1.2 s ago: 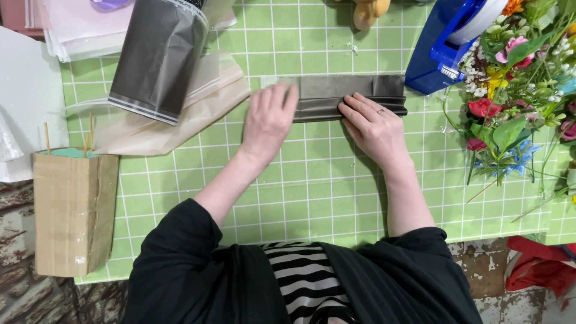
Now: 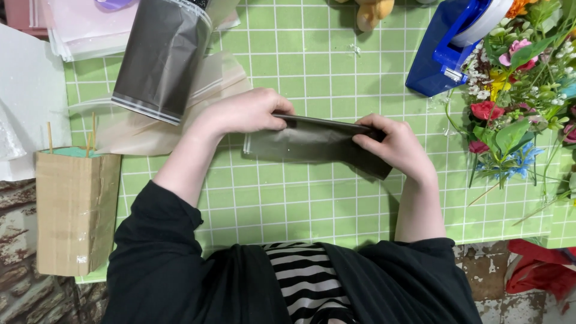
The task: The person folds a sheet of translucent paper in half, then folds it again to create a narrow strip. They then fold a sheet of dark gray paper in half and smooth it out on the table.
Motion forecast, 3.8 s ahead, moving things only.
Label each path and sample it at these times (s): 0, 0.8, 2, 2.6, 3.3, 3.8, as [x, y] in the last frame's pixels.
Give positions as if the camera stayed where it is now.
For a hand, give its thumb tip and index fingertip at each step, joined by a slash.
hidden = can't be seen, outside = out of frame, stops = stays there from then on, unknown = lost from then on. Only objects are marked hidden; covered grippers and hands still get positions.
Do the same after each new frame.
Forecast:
dark gray gradient translucent paper sheet: [317, 142] [314, 131] [308, 132] [333, 78] [313, 100] [310, 106]
left hand: [282, 128]/[291, 127] [280, 128]/[289, 122] [275, 126]/[279, 111] [331, 101]/[323, 77] [321, 60]/[335, 59] [316, 52]/[331, 61]
right hand: [357, 141]/[355, 127] [358, 143]/[356, 132] [346, 139]/[349, 134] [329, 124]/[336, 120] [310, 141]/[315, 137] [314, 147]/[306, 140]

